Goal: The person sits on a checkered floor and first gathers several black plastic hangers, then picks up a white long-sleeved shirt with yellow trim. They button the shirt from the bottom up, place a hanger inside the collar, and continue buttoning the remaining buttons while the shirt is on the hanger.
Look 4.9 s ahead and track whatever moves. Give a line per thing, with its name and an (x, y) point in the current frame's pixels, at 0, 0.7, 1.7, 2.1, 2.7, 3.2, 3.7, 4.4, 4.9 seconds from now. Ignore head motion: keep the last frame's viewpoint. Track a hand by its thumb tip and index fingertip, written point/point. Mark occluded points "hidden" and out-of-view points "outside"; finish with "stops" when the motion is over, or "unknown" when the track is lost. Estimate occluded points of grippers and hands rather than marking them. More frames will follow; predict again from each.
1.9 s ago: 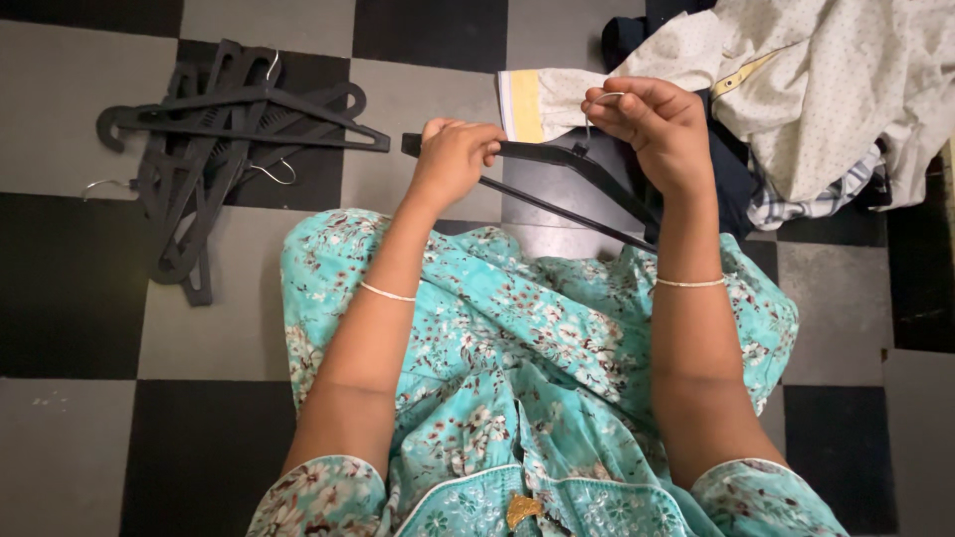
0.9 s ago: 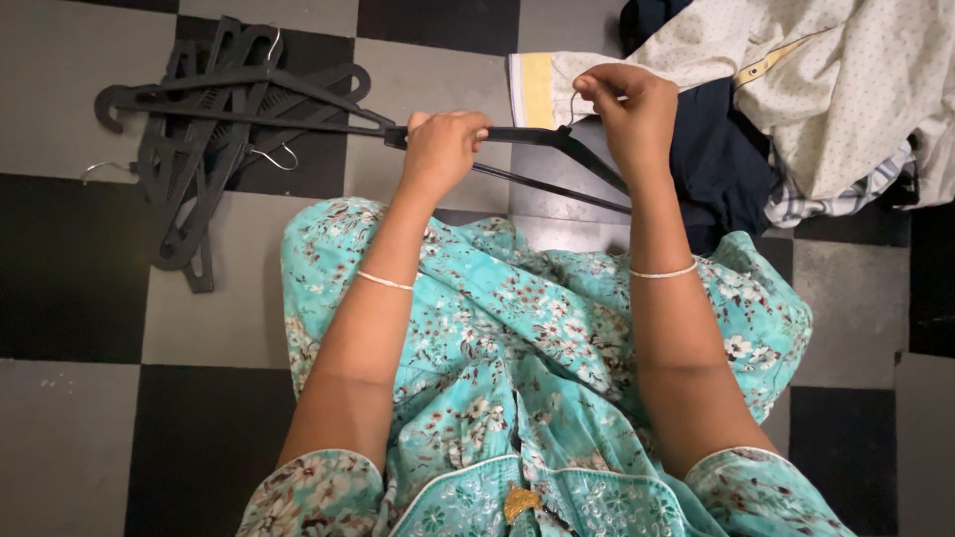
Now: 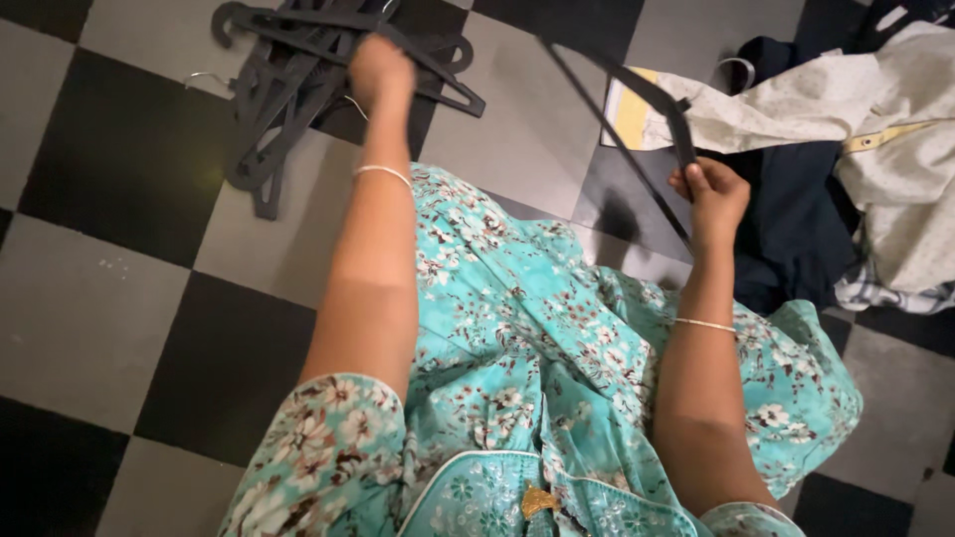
black hanger with metal hook: (661, 107) (658, 135) (648, 157) (648, 157) (648, 157) (648, 157) (648, 157) hidden hidden
black hanger with metal hook: (366, 33) (356, 34) (654, 142) (663, 187) (667, 187) (602, 189) (648, 161) (631, 159) (622, 155)
left hand: (396, 53)/(391, 53) (366, 57)/(373, 66) (585, 164)/(576, 160) (592, 191)/(595, 184) (599, 190)/(608, 183) (560, 175)/(574, 186) (528, 142)/(538, 137) (503, 121)/(512, 120) (289, 130)/(282, 123)
right hand: (691, 164)/(687, 160) (666, 188)/(662, 188) (713, 166)/(676, 166) (741, 194)/(721, 184) (759, 191)/(748, 170) (681, 203)/(681, 193) (663, 215)/(653, 221) (652, 216)/(657, 211) (640, 190)/(639, 184)

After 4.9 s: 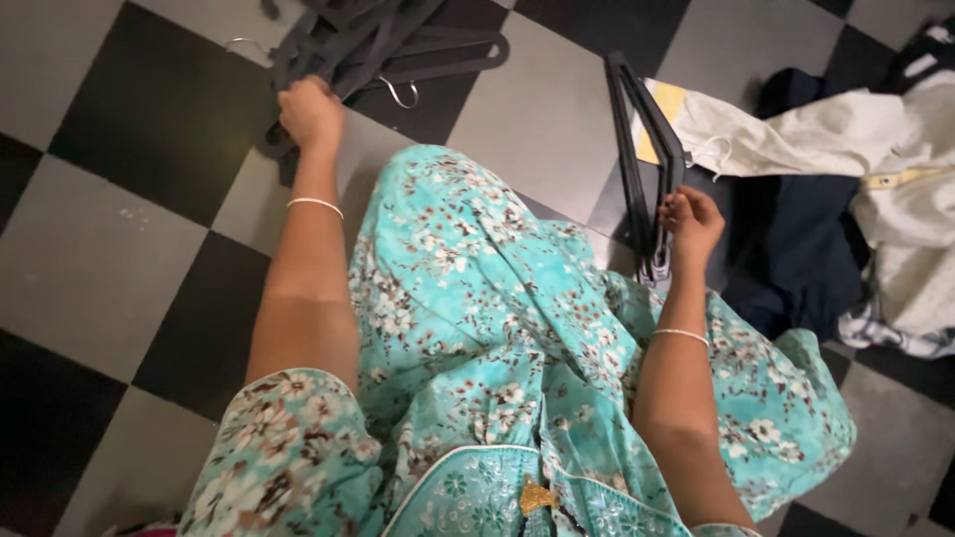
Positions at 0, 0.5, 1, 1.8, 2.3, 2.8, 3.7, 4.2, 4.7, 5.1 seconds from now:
dark all-plastic hanger with wide hook: (355, 37) (349, 33) (420, 10) (690, 156) (679, 141) (692, 140) (679, 156) stops
black hanger with metal hook: hidden hidden hidden (378, 56) (378, 56) (378, 56) (363, 73) (428, 35) (569, 45) (750, 57)
left hand: (328, 94)/(322, 86) (307, 112)/(307, 107) (360, 74)/(374, 49) (612, 108)/(631, 101) (592, 118)/(589, 105) (566, 93)/(556, 79) (354, 92)/(353, 88) (427, 14)/(436, 15) unknown
right hand: (680, 194)/(679, 187) (683, 198)/(682, 191) (689, 180)/(687, 175) (731, 197)/(733, 186) (698, 177)/(704, 170) (720, 177)/(734, 166) (695, 172)/(700, 160) (648, 158)/(647, 151) (550, 200)/(512, 165) (572, 270)/(516, 209)

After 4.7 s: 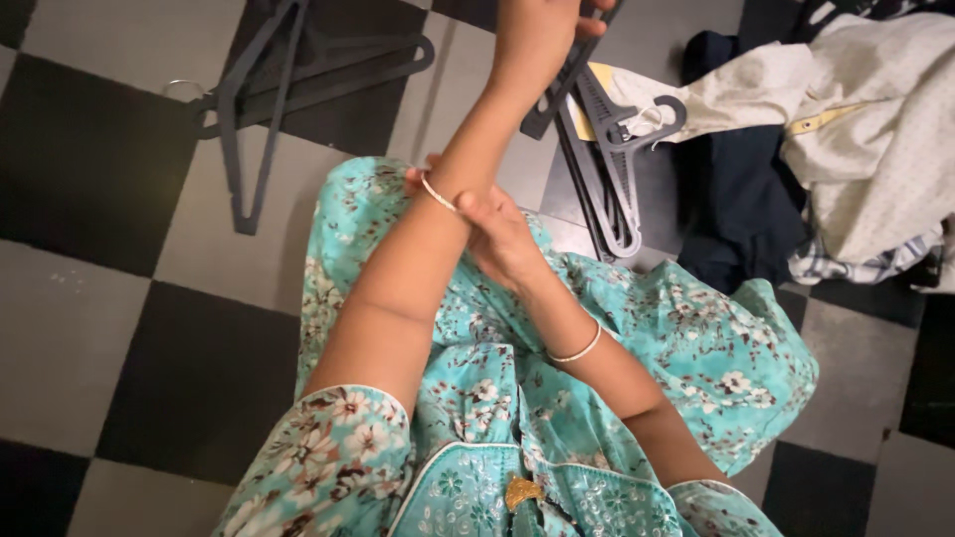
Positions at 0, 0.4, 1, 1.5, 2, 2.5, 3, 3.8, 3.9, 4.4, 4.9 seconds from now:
black hanger with metal hook: (475, 54) (629, 49) (643, 76) (617, 106) (615, 112) (699, 132) (630, 137) (617, 145) stops
black hanger with metal hook: (236, 104) (236, 104) (236, 104) (236, 104) (236, 104) (236, 104) (236, 104) (236, 104) (236, 104) (255, 85) (573, 69)
right hand: (469, 205)/(432, 176) (503, 270)/(444, 219) (654, 151)/(648, 142) (645, 159)/(632, 152) (643, 163)/(625, 159) (688, 160)/(689, 141) (607, 178)/(616, 169) (600, 177)/(606, 167) (602, 176)/(606, 166) (603, 175)/(607, 164) (638, 150)/(652, 124)

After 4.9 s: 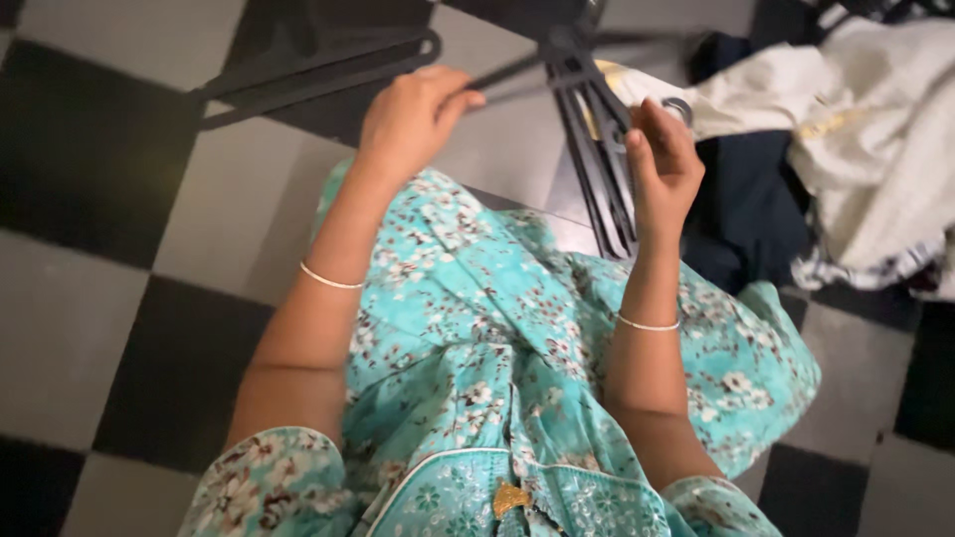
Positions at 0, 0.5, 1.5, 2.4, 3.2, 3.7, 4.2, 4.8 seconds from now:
black hanger with metal hook: (564, 52) (659, 186) (587, 40) (609, 118) (687, 65) (629, 139) stops
left hand: (474, 100)/(458, 98) (566, 180)/(554, 183) (533, 112)/(539, 119) (542, 124)/(547, 107) (559, 100)/(568, 101) (480, 57)/(499, 72) (490, 54)/(505, 68) (339, 95)/(338, 93)
right hand: (635, 136)/(650, 108) (720, 139)/(708, 129) (676, 156)/(695, 126) (655, 134)/(665, 124) (654, 98)/(652, 112) (596, 142)/(591, 139) (610, 132)/(596, 127) (585, 148)/(576, 143)

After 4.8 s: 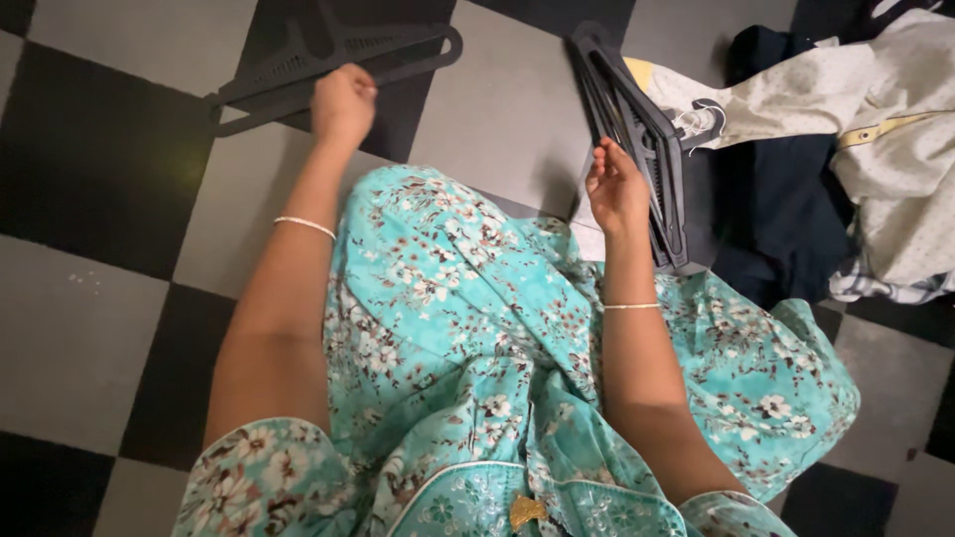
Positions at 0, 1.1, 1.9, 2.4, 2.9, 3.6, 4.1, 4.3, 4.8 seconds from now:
dark all-plastic hanger with wide hook: (328, 63) outside (674, 112) (658, 123) (639, 120) (625, 17) outside (242, 0) (230, 62)
left hand: (372, 88)/(371, 86) outside (648, 161)/(644, 148) (634, 157)/(615, 164) (605, 158)/(605, 169) (623, 73)/(605, 56) outside (262, 19)/outside (252, 110)/(222, 79)
right hand: (616, 147)/(607, 142) (618, 139)/(600, 133) (706, 182)/(706, 176) (682, 172)/(685, 181) (640, 175)/(632, 172) (610, 123)/(642, 86) (506, 144)/(515, 109) (575, 159)/(587, 137) (603, 159)/(615, 139)

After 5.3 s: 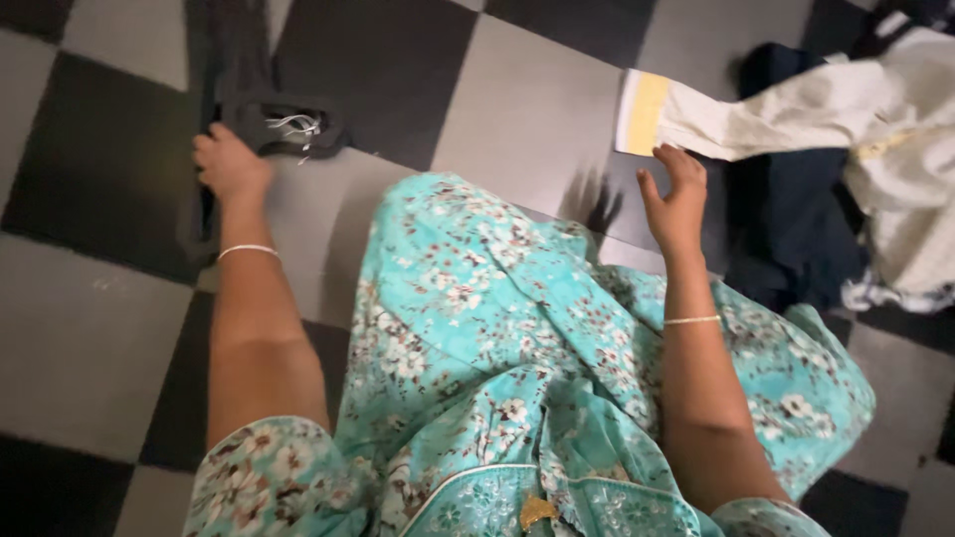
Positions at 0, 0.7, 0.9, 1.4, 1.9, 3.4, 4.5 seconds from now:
white shirt with yellow trim: (895, 149) (895, 149) (895, 149) outside (901, 202) (773, 1) (588, 150)
left hand: (261, 165)/(214, 129) (514, 106)/(498, 55) (630, 174)/(640, 131) (614, 183)/(625, 148) (639, 136)/(656, 68) outside (544, 216)/(538, 210)
right hand: (642, 175)/(656, 153) (833, 200)/(849, 189) (813, 187)/(832, 172) outside outside unknown

